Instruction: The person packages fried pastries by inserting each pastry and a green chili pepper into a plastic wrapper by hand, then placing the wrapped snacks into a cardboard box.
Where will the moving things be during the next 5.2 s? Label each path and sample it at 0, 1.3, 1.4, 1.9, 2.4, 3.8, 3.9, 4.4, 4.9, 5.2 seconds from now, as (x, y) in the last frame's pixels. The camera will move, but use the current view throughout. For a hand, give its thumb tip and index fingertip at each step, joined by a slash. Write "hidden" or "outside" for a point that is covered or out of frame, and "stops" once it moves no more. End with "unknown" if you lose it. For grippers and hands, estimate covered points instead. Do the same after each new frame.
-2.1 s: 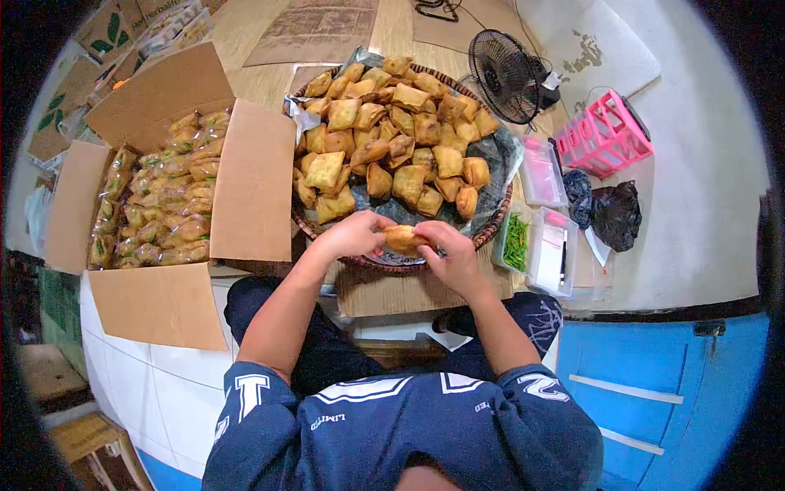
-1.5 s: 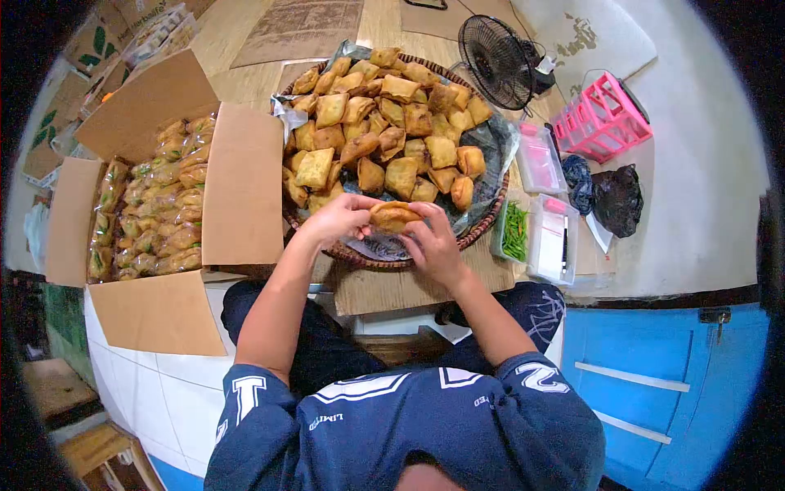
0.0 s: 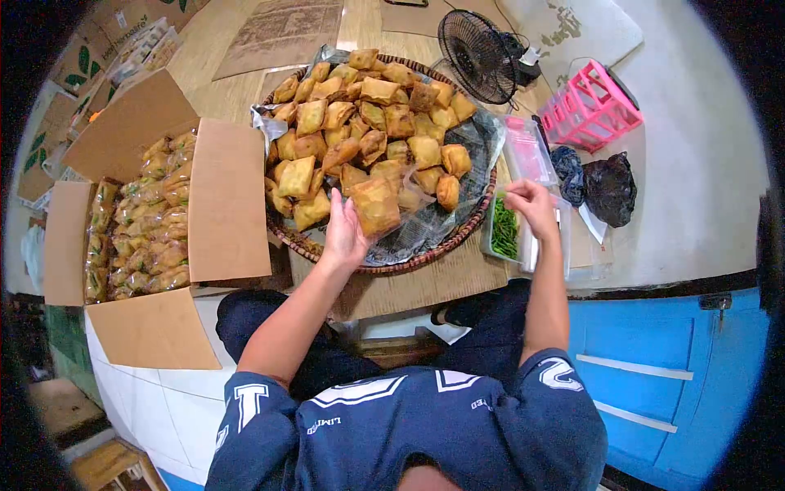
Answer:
golden fried pastry: (374, 206) (380, 224) (376, 235) (372, 238) (380, 247) (356, 264) (342, 271) (254, 324) (263, 330) (110, 291)
clear plastic wrapper: (385, 204) (382, 218) (380, 228) (377, 234) (391, 236) (356, 260) (342, 268) (257, 326) (268, 330) (110, 291)
green chili pepper: hidden (392, 233) (390, 243) (388, 250) hidden (355, 275) (341, 282) hidden hidden hidden
left hand: (333, 189)/(374, 182) (367, 190)/(373, 182) (373, 193)/(377, 190) (368, 186)/(374, 190) (385, 210)/(381, 215) (347, 191)/(346, 198) (330, 191)/(327, 197) (220, 331)/(222, 331) (262, 347)/(256, 323) (120, 300)/(100, 280)
right hand: (506, 198)/(508, 195) (413, 213)/(420, 211) (411, 221)/(418, 219) (411, 232)/(422, 226) (405, 189)/(405, 187) (385, 289)/(397, 239) (344, 276)/(349, 237) (283, 322)/(293, 328) (282, 322)/(286, 334) (483, 211)/(467, 213)

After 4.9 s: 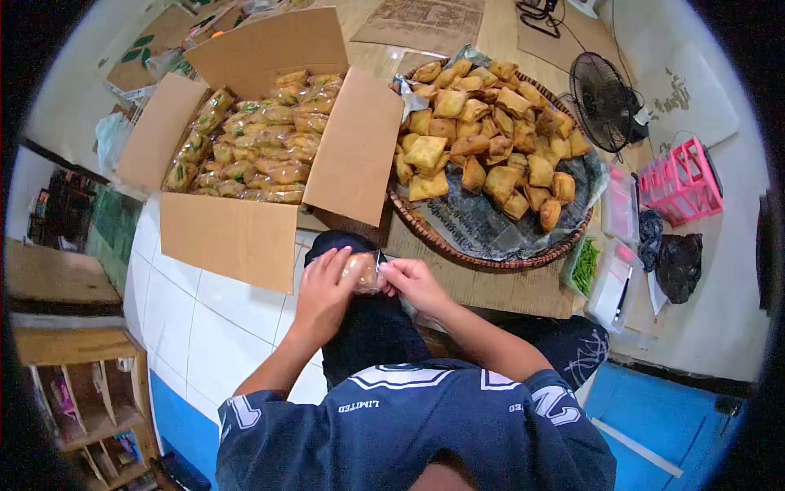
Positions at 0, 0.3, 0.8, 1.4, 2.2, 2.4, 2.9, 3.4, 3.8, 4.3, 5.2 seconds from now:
golden fried pastry: (359, 271) (211, 179) (252, 134) (242, 128) hidden hidden hidden hidden hidden hidden hidden
clear plastic wrapper: (364, 273) (211, 179) (252, 134) (242, 128) hidden hidden hidden hidden hidden hidden hidden
golden fried pastry: (502, 183) (502, 183) (502, 183) (502, 183) (502, 183) (502, 183) (502, 183) (502, 183) (502, 183) (502, 183) (497, 227)
clear plastic wrapper: hidden hidden hidden (617, 199) (645, 217) (661, 217) (506, 252) (476, 227) (439, 164) (454, 206) (457, 212)
left hand: (351, 287)/(359, 261) (218, 191)/(204, 165) (244, 151)/(248, 125) (230, 130)/(228, 122) (254, 105)/(242, 100) (250, 100)/(244, 97) (467, 171)/(495, 223) (453, 201)/(461, 215) (407, 161)/(418, 141) (438, 199)/(448, 189) (445, 206)/(458, 189)
right hand: (381, 270)/(379, 283) (586, 235)/(572, 233) (636, 250)/(636, 248) (618, 203)/(617, 195) (644, 220)/(646, 217) (652, 224)/(651, 221) (518, 262)/(522, 270) (495, 230)/(481, 222) (480, 125)/(482, 119) (472, 175)/(478, 151) (503, 241)/(514, 224)

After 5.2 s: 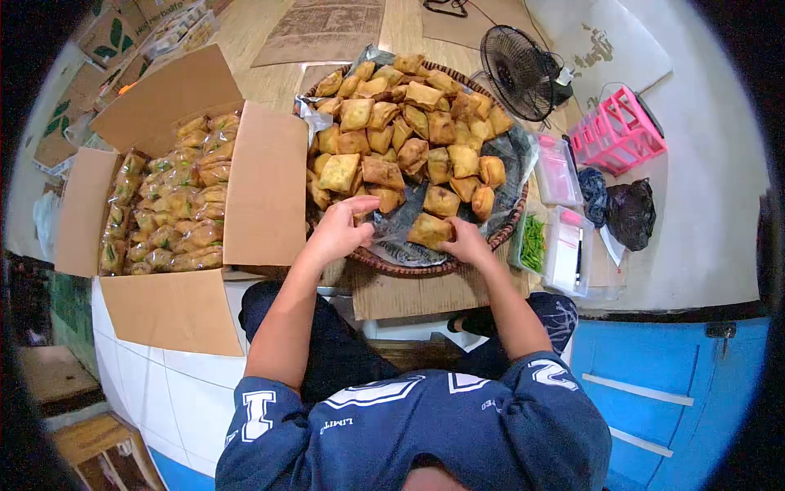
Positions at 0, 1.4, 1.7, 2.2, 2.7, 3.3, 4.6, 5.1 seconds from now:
golden fried pastry: (429, 231) (400, 230) (395, 225) (400, 203) (408, 219) (406, 223) (418, 252) (412, 257)
clear plastic wrapper: (381, 231) (396, 244) (390, 234) (402, 200) (412, 214) (408, 218) (429, 242) (423, 248)
green chili pepper: hidden hidden hidden hidden hidden (412, 212) hidden (398, 269)
left hand: (366, 229)/(377, 206) (384, 231)/(395, 213) (376, 213)/(389, 200) (375, 191)/(399, 190) (385, 195)/(407, 195) (361, 186)/(413, 191) (427, 219)/(423, 222) (406, 196)/(404, 207)
right hand: (439, 242)/(447, 222) (412, 245)/(417, 228) (407, 236)/(412, 229) (499, 185)/(499, 182) (532, 221)/(533, 220) (429, 208)/(417, 204) (445, 203)/(447, 195) (497, 218)/(491, 222)

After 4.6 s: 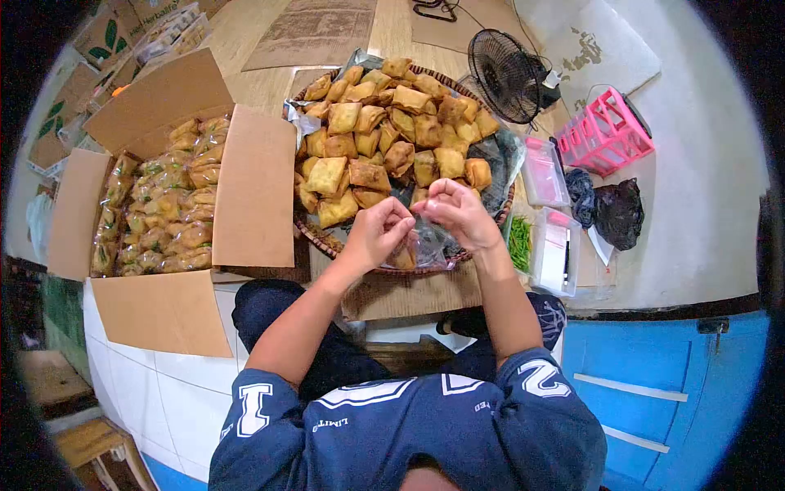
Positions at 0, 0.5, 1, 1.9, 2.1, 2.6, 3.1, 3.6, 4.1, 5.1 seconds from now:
golden fried pastry: (402, 252) (394, 255) (393, 261) (316, 284) (285, 319) (289, 324) (145, 225) (164, 199) (157, 183) hidden
clear plastic wrapper: (413, 242) (408, 248) (394, 260) (317, 279) (286, 320) (294, 328) (145, 225) (164, 199) (157, 183) hidden
clear plastic wrapper: hidden hidden hidden hidden hidden hidden hidden hidden (556, 249) (485, 267)
left hand: (412, 220)/(408, 223) (390, 197)/(389, 208) (390, 200)/(387, 208) (280, 245)/(282, 252) (252, 315)/(251, 318) (299, 353)/(296, 324) (142, 239)/(137, 212) (170, 222)/(169, 177) (150, 215)/(157, 169) (401, 209)/(415, 222)
right hand: (429, 203)/(431, 195) (480, 217)/(475, 221) (564, 337)/(564, 339) (335, 283)/(338, 280) (312, 321)/(318, 323) (307, 315)/(309, 326) (485, 291)/(486, 288) (556, 252)/(554, 243) (565, 253)/(564, 250) (487, 258)/(494, 261)

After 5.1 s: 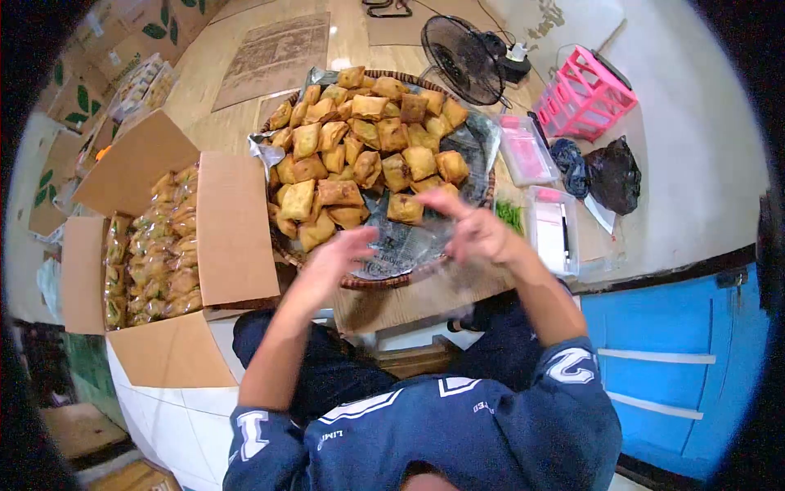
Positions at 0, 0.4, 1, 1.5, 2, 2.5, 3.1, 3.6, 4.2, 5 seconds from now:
golden fried pastry: (406, 209) (406, 209) (407, 211) (365, 188) (383, 231) (366, 241) (371, 224) (367, 212) (370, 211) (368, 219)
clear plastic wrapper: (454, 268) (391, 247) (372, 251) (385, 240) (386, 256) (370, 256) (363, 254) (370, 242) stops
left hand: (347, 229)/(374, 235) (361, 231)/(377, 232) (350, 248)/(360, 235) (362, 237)/(364, 224) (365, 240)/(375, 240) (355, 228)/(348, 215) (364, 237)/(366, 236) (363, 224)/(361, 211) (372, 231)/(361, 200) (369, 228)/(354, 189)
right hand: (454, 258)/(464, 259) (389, 216)/(380, 187) (406, 197)/(390, 195) (384, 190)/(387, 177) (395, 233)/(392, 215) (372, 227)/(367, 224) (375, 208)/(369, 205) (377, 228)/(376, 216) (378, 216)/(387, 209) (378, 209)/(388, 207)

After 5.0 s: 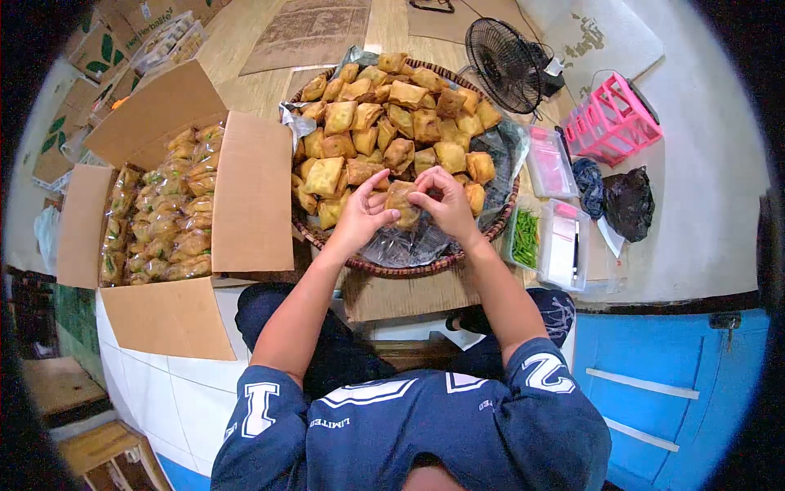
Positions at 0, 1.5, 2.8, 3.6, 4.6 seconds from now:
golden fried pastry: (401, 205) (405, 221) (400, 204) (392, 236) (397, 229)
clear plastic wrapper: (401, 226) (404, 229) (400, 198) (394, 229) (400, 222)
left hand: (400, 215)/(389, 173) (400, 217)/(399, 211) (387, 198)/(390, 192) (388, 204)/(395, 208) (389, 190)/(392, 194)
right hand: (412, 197)/(422, 197) (414, 213)/(419, 200) (427, 198)/(427, 175) (411, 205)/(415, 205) (510, 197)/(510, 192)

